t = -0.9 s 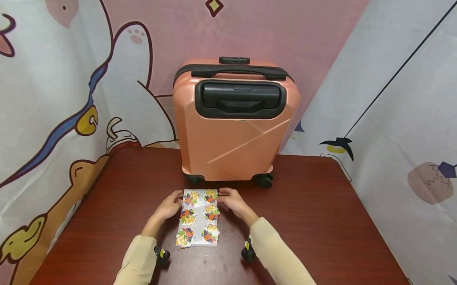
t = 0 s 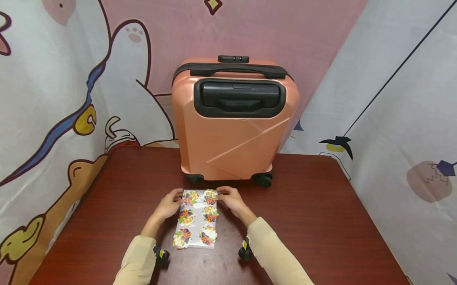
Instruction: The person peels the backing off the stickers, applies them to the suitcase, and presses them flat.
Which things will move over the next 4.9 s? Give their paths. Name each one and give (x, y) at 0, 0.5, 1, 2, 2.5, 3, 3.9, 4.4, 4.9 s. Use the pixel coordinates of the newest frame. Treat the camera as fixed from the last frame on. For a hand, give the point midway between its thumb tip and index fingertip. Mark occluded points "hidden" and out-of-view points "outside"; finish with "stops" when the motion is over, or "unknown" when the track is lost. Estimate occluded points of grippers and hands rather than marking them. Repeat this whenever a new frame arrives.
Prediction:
colorful fruit sticker: (211, 196) (213, 200) (212, 200) (213, 199) (214, 200) (214, 201) (216, 202) stops

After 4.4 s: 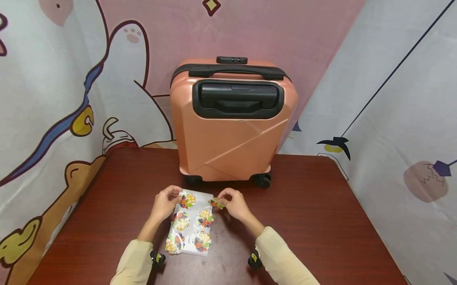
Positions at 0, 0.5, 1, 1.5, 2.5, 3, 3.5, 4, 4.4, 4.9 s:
colorful fruit sticker: (216, 203) (216, 204) (212, 201) (208, 203) (207, 180) (207, 167) (207, 157) (206, 148) (206, 140) (206, 133)
left hand: (186, 195) (182, 196) (198, 199) (205, 202) (204, 179) (204, 165) (204, 155) (202, 146) (201, 138) (201, 129)
right hand: (223, 200) (224, 200) (221, 199) (219, 200) (218, 179) (219, 166) (219, 156) (218, 147) (217, 139) (218, 131)

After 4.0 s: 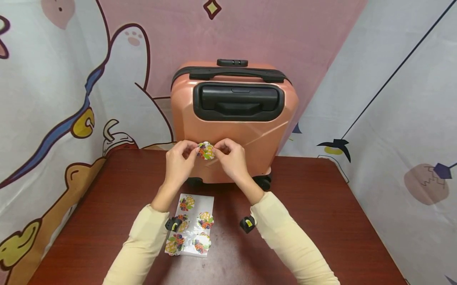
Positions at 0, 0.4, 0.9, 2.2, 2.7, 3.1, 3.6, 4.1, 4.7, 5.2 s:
colorful fruit sticker: (206, 150) (206, 142) (206, 135) stops
left hand: (203, 148) (202, 140) (201, 131) (201, 130) (201, 131) (199, 134) stops
right hand: (219, 149) (218, 141) (219, 133) (220, 130) (220, 131) (221, 133) (218, 137) (212, 130) (212, 140) (211, 130)

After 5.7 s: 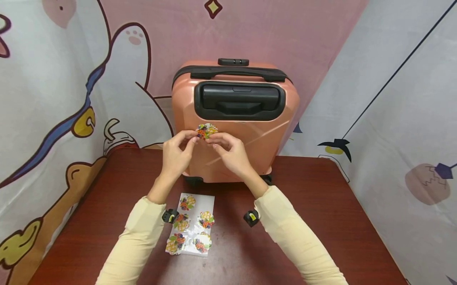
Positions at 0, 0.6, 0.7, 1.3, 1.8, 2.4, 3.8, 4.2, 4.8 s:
left hand: (201, 136) (202, 136) (202, 136) (202, 136) (203, 136) (202, 136) (193, 155) (186, 170) (180, 197)
right hand: (216, 141) (219, 136) (220, 136) (223, 130) (224, 129) (227, 135) (224, 161) (224, 183) (221, 204)

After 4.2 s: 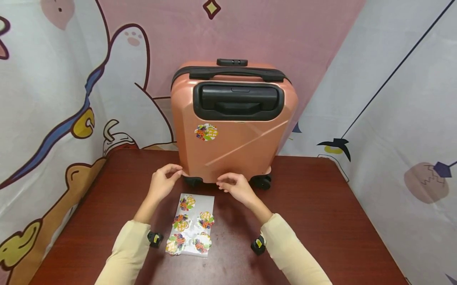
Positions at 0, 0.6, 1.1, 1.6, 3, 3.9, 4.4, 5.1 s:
left hand: (186, 170) (180, 198) (181, 201) (182, 201) (185, 198) (186, 197) (188, 197) (194, 198)
right hand: (223, 183) (221, 204) (219, 206) (218, 206) (220, 201) (220, 201) (220, 194) (206, 195)

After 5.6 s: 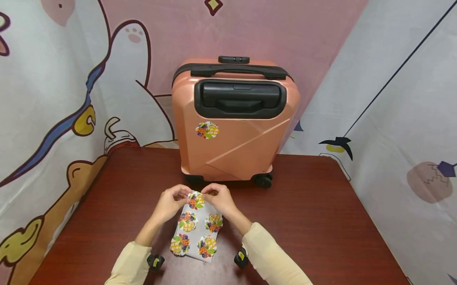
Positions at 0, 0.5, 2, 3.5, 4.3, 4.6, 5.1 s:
white sticker backing sheet: (199, 225) (198, 226) (196, 226) (190, 225) stops
colorful fruit sticker: (196, 200) (195, 202) (196, 203) (203, 197) (204, 175) (204, 165) (204, 155)
left hand: (195, 197) (194, 195) (190, 194) (200, 197) (200, 172) (200, 163) (200, 153)
right hand: (206, 196) (206, 197) (206, 199) (215, 194) (216, 174) (216, 164) (217, 155)

